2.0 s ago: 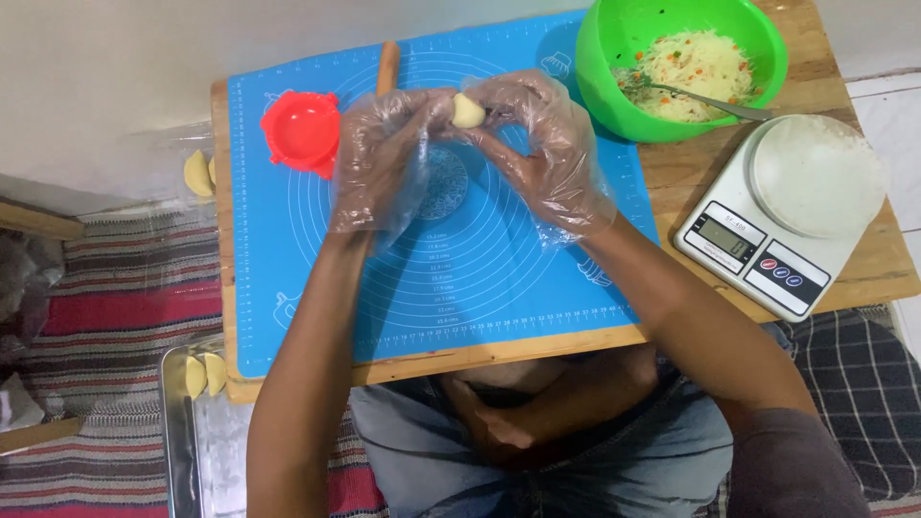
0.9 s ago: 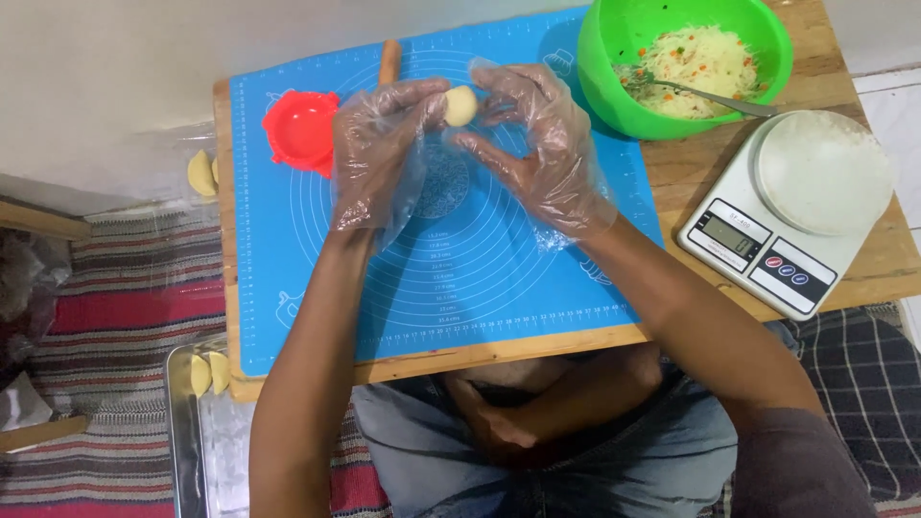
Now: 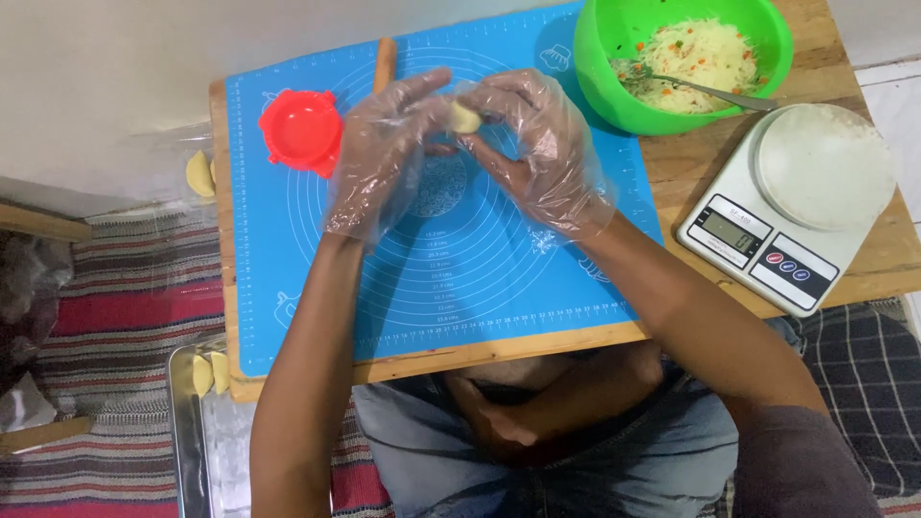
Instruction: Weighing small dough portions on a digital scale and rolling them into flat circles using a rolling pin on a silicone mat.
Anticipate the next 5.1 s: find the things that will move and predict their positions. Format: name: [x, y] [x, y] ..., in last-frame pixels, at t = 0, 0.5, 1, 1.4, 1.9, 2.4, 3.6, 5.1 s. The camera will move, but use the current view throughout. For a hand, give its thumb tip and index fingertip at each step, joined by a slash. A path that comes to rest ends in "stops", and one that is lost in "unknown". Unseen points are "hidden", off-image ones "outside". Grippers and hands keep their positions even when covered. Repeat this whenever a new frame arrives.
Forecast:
pale dough piece: [462, 118] [456, 120] [461, 135] [447, 160] [429, 182] [421, 191] [437, 191] [437, 191]
wooden rolling pin: [384, 69] [384, 69] [384, 69] [384, 69] [384, 69] [384, 69] [442, 176] [429, 201]
left hand: [453, 104]/[454, 78] [478, 129]/[475, 148] [477, 138]/[478, 136] [406, 96]/[403, 116] [381, 132]/[347, 155] [402, 139]/[367, 135] [426, 110]/[404, 119] [412, 197]/[427, 175]
right hand: [460, 130]/[465, 88] [460, 144]/[460, 97] [446, 161]/[457, 112] [436, 190]/[439, 144] [427, 195]/[410, 161] [428, 192]/[413, 184] [476, 180]/[467, 169] [501, 190]/[451, 165]

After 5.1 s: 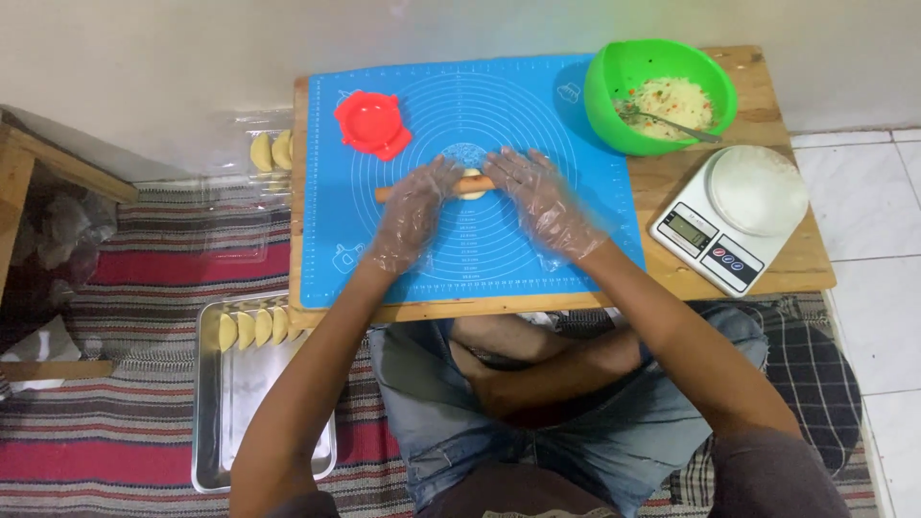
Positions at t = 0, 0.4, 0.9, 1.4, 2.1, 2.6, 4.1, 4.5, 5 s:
wooden rolling pin: [468, 186] [467, 190] [467, 192] [466, 176] [468, 162] [465, 184] [468, 158] [465, 148] [482, 116]
left hand: [449, 186]/[462, 170] [451, 193]/[463, 186] [460, 205]/[464, 178] [478, 151]/[462, 113] [479, 130]/[464, 94] [466, 174]/[457, 130] [472, 116]/[457, 84] [459, 176]/[444, 171] [470, 166]/[459, 158]
right hand: [518, 189]/[483, 164] [521, 202]/[489, 185] [509, 203]/[491, 190] [468, 145]/[480, 107] [468, 130]/[474, 93] [464, 175]/[472, 132] [472, 123]/[477, 90] [477, 142]/[491, 130] [507, 136]/[507, 120]

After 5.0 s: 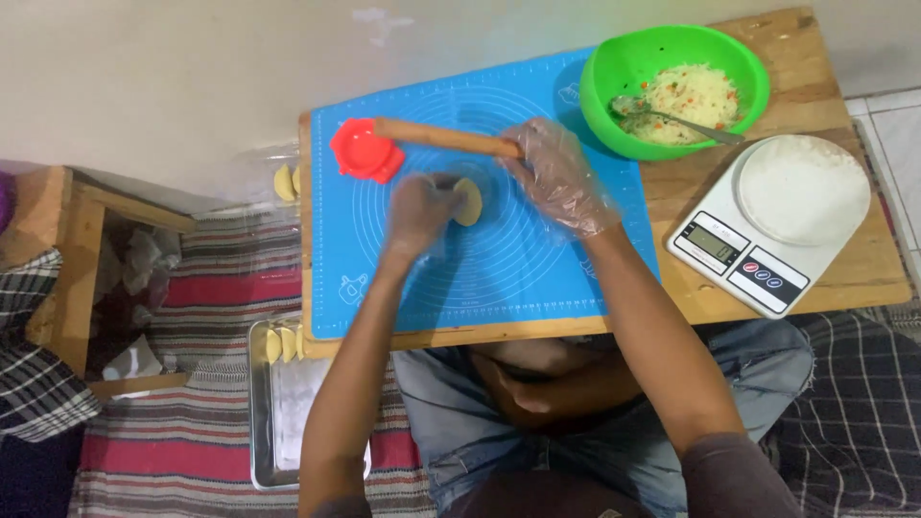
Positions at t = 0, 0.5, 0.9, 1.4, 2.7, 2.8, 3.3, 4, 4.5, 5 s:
pale dough piece: [466, 201] [462, 195] [462, 206] [462, 206] [462, 206] [462, 206] [462, 206] [462, 206] [454, 197] [439, 206]
wooden rolling pin: [468, 141] [465, 141] [462, 194] [463, 203] [466, 204] [464, 195] [461, 187] [461, 166] [452, 157] [448, 160]
left hand: [466, 189]/[458, 179] [450, 194]/[443, 189] [437, 155]/[431, 162] [456, 162]/[455, 131] [458, 153]/[441, 116] [457, 143]/[440, 104] [452, 133]/[435, 106] [430, 96]/[423, 82] [449, 186]/[440, 175] [458, 187]/[452, 174]
right hand: [498, 158]/[497, 141] [501, 160]/[496, 147] [479, 188]/[473, 176] [476, 203]/[470, 191] [459, 167]/[479, 150] [456, 157]/[476, 136] [451, 135]/[474, 121] [465, 85]/[486, 84] [471, 148]/[471, 146] [447, 203]/[445, 186]

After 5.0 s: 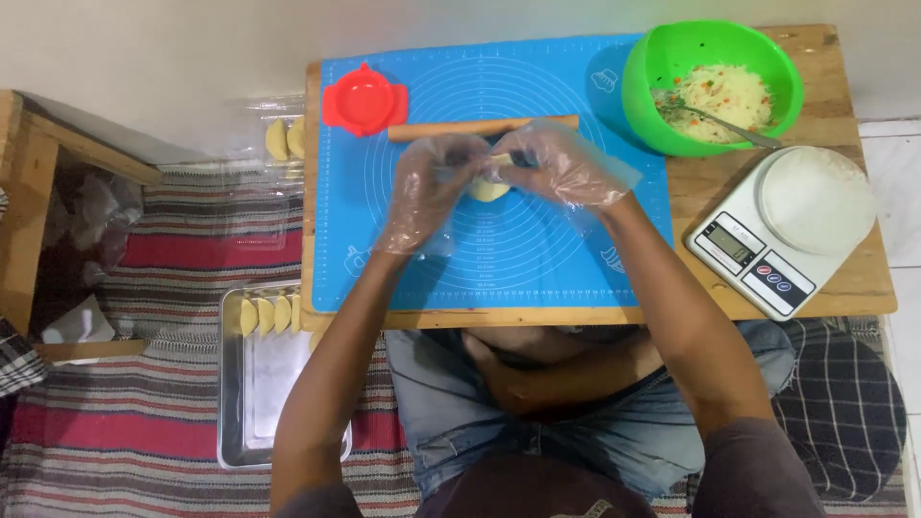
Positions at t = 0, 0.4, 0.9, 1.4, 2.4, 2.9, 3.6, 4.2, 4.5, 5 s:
wooden rolling pin: [484, 128] [484, 128] [476, 136] [484, 168] [495, 197] [489, 219] [488, 180] [483, 145] [471, 133] [478, 117]
left hand: [493, 162]/[486, 148] [467, 178]/[468, 166] [421, 142]/[435, 141] [457, 174]/[449, 162] [485, 226]/[482, 171] [459, 234]/[456, 211] [489, 146]/[452, 98] [478, 87]/[450, 56] [459, 94]/[431, 110] [482, 162]/[480, 155]
right hand: [484, 177]/[481, 159] [495, 169]/[498, 168] [519, 143]/[507, 135] [512, 162]/[508, 145] [538, 210]/[515, 200] [541, 215]/[523, 200] [484, 143]/[493, 90] [480, 88]/[496, 66] [500, 90]/[502, 94] [476, 178]/[483, 140]

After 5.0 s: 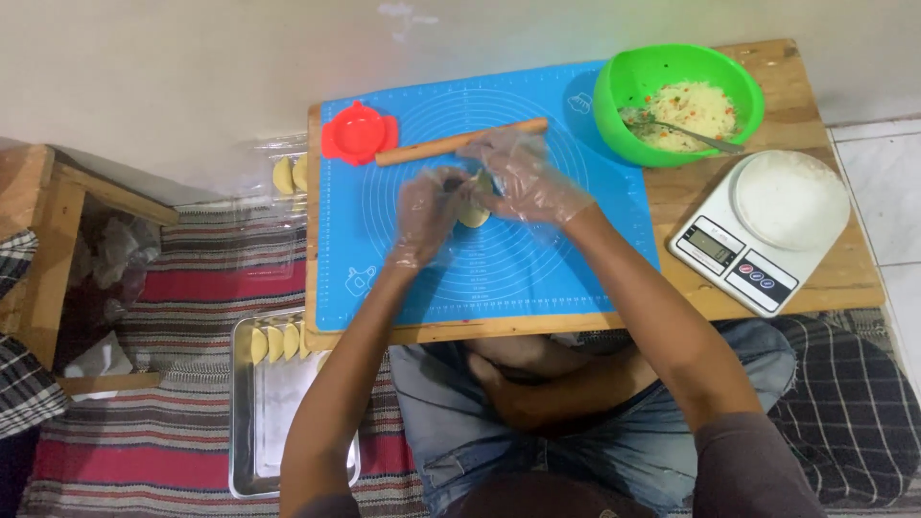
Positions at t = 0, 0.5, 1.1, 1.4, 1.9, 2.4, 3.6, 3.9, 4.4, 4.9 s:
pale dough piece: [473, 204] [476, 190] [481, 196] [481, 196] [481, 196] [481, 196] [481, 196] [481, 196] [481, 196] [480, 187]
wooden rolling pin: [462, 141] [462, 141] [462, 148] [467, 172] [483, 186] [497, 199] [484, 203] [483, 187] [473, 164] [464, 139]
left hand: [471, 184]/[469, 177] [472, 197]/[457, 189] [425, 166]/[432, 128] [427, 174]/[432, 175] [467, 171]/[457, 154] [478, 196]/[464, 156] [484, 199]/[456, 166] [478, 155]/[446, 119] [465, 114]/[440, 105] [465, 179]/[450, 176]
right hand: [463, 196]/[468, 162] [483, 178]/[486, 174] [513, 146]/[493, 124] [507, 162]/[498, 161] [531, 183]/[514, 166] [540, 212]/[518, 188] [489, 185]/[501, 151] [474, 152]/[486, 106] [470, 110]/[493, 95] [481, 137]/[490, 138]

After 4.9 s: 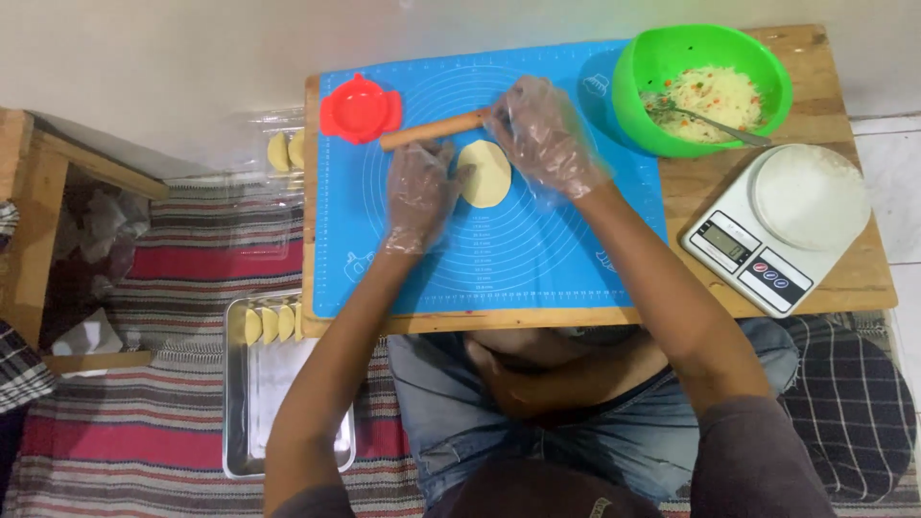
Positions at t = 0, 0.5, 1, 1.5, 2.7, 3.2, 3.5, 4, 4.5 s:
wooden rolling pin: [468, 122] [468, 121] [468, 121] [461, 126] [490, 184] [494, 204] [492, 228] [486, 191] [479, 157]
left hand: [467, 165]/[451, 162] [483, 183]/[472, 156] [470, 182]/[457, 174] [411, 137]/[425, 117] [474, 177]/[456, 135] [485, 215]/[469, 167] [469, 249]/[471, 206] [475, 194]/[455, 163] [476, 115]/[444, 82]
right hand: [487, 121]/[495, 122] [476, 178]/[481, 177] [481, 171]/[486, 169] [504, 121]/[489, 99] [542, 185]/[515, 172] [552, 224]/[525, 211] [525, 230]/[533, 222] [506, 165]/[510, 153] [478, 109]/[496, 79]

